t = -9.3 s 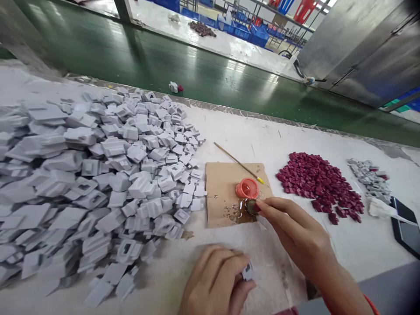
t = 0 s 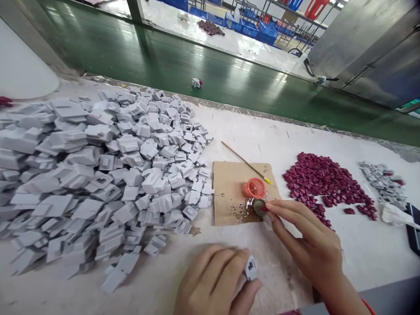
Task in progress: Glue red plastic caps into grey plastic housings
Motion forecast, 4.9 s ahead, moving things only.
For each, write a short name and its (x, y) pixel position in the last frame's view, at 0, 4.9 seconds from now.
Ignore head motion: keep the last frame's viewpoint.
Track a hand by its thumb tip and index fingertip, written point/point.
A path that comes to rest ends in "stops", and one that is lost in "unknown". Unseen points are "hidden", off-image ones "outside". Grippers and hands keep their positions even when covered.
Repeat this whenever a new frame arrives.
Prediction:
red plastic cap: (265, 208) (164, 87)
right hand: (276, 215)/(267, 209) (263, 285)/(262, 284)

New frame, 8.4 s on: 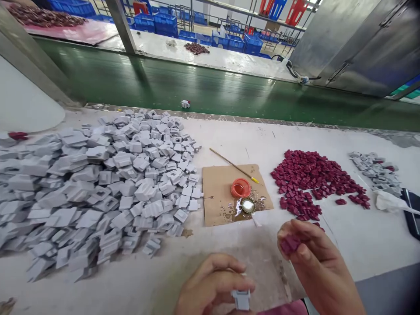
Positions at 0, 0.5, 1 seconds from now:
red plastic cap: (290, 243) (276, 227) (247, 204)
right hand: (302, 246)/(294, 228) (284, 229)/(280, 215) (258, 208)/(248, 203)

